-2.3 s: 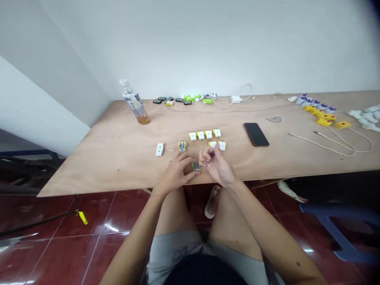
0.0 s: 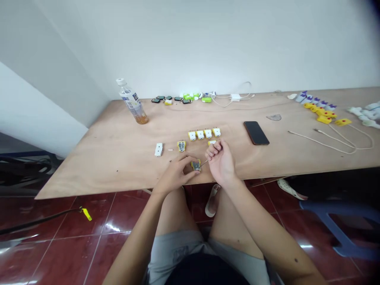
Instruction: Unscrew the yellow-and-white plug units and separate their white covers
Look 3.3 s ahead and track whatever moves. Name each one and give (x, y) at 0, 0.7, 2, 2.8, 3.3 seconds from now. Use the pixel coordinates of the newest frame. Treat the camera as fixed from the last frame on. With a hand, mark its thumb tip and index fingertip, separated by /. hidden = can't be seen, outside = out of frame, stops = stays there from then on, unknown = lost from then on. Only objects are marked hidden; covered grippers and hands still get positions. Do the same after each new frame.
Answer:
small purple-handled screwdriver: (211, 156) (198, 151) hidden (206, 149) (204, 151)
right hand: (225, 132)/(220, 151) (189, 154)/(202, 155) (200, 154)/(201, 159) (202, 153)/(200, 158) (201, 157)/(199, 159)

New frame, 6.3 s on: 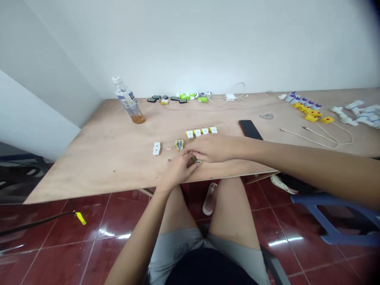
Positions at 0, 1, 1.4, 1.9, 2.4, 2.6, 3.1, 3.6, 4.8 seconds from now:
small purple-handled screwdriver: hidden hidden (201, 152) (202, 146) (206, 162) (204, 164) (200, 147) (181, 151) (179, 163)
tiny white plug insert: hidden hidden hidden hidden hidden hidden hidden (168, 148) (169, 159)
left hand: (198, 162)/(199, 157) (197, 162)/(198, 162) (197, 161)/(198, 163) (197, 161)/(198, 163) (195, 160)/(197, 162) (196, 159)/(197, 162) (172, 142)/(172, 144) (166, 146)/(167, 149) (168, 159)/(171, 161)

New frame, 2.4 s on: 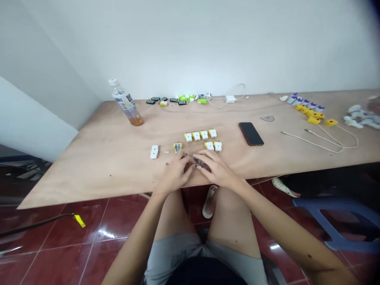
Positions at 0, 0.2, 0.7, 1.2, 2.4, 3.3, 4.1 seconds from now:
small purple-handled screwdriver: (205, 166) (203, 168) (198, 151) (178, 155) (177, 167) stops
tiny white plug insert: hidden hidden hidden (166, 152) (167, 164) stops
left hand: (193, 164)/(195, 166) (194, 163)/(196, 166) (170, 145)/(169, 147) (163, 150)/(164, 152) (165, 162)/(168, 165) stops
right hand: (201, 165)/(192, 158) (200, 167)/(191, 156) (188, 150)/(183, 146) (166, 154)/(167, 151) (168, 163)/(173, 166) stops

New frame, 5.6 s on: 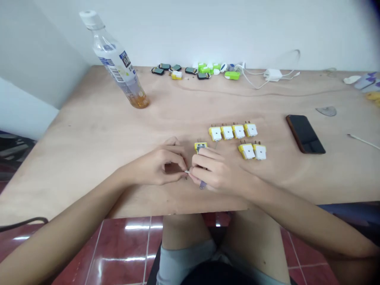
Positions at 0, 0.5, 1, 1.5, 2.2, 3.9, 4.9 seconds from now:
small purple-handled screwdriver: (204, 184) (204, 185) (205, 186) (205, 175) (206, 181) (255, 169) (257, 159)
yellow plug base: (246, 152) (246, 152) (246, 152) (246, 152) (246, 152) (246, 152) (225, 170)
white plug cover: (248, 151) (248, 151) (248, 151) (248, 151) (248, 151) (248, 151) (229, 171)
tiny white plug insert: (187, 172) (187, 172) (186, 172) (188, 163) (185, 155) stops
left hand: (186, 174)/(187, 176) (185, 176)/(189, 178) (187, 175)/(187, 178) (187, 165)/(186, 165) (181, 151)/(185, 149) (159, 129)/(140, 140) (232, 181)/(234, 176)
right hand: (193, 170)/(200, 177) (193, 171)/(200, 178) (193, 170)/(200, 177) (194, 166)/(198, 171) (195, 169)/(192, 171) (249, 165)/(241, 159) (257, 154)/(246, 152)

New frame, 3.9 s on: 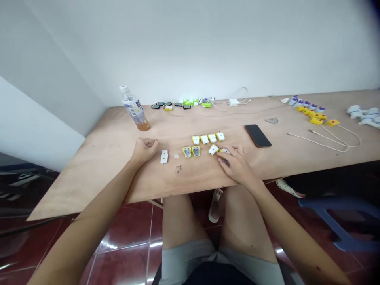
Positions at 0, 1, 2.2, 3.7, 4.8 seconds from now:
small purple-handled screwdriver: (226, 162) (226, 154) (202, 148) (205, 160) (202, 157)
yellow plug base: (214, 150) (204, 163) (200, 169) (206, 167) (206, 166)
white plug cover: (213, 149) (205, 162) (199, 168) (204, 165) (204, 165)
left hand: (158, 141)/(146, 150) (207, 167)/(209, 165) (196, 173)/(196, 171) (204, 170)/(197, 175) (203, 170)/(204, 169)
right hand: (221, 159)/(216, 156) (224, 151)/(218, 150) (193, 138)/(204, 148) (203, 156)/(208, 157) (201, 161)/(199, 162)

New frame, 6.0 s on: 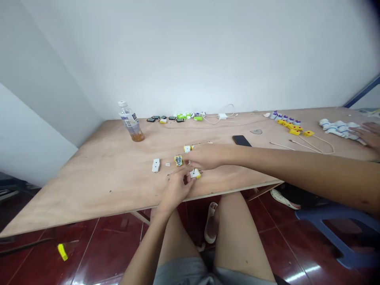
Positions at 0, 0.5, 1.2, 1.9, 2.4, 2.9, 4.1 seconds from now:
small purple-handled screwdriver: (191, 164) (192, 166) (194, 170) (195, 169) (199, 155) hidden hidden
white plug cover: (195, 173) (195, 173) (195, 173) (195, 173) (195, 173) (195, 174) (155, 172)
left hand: (193, 178)/(189, 182) (193, 178)/(192, 181) (193, 177)/(191, 181) (194, 177)/(189, 183) (193, 177)/(189, 182) (192, 179)/(189, 183) (159, 173)/(154, 174)
right hand: (192, 167)/(192, 169) (191, 166)/(191, 169) (190, 167)/(190, 169) (190, 167)/(189, 168) (191, 160)/(197, 164) (197, 179)/(194, 175) (200, 179)/(192, 171)

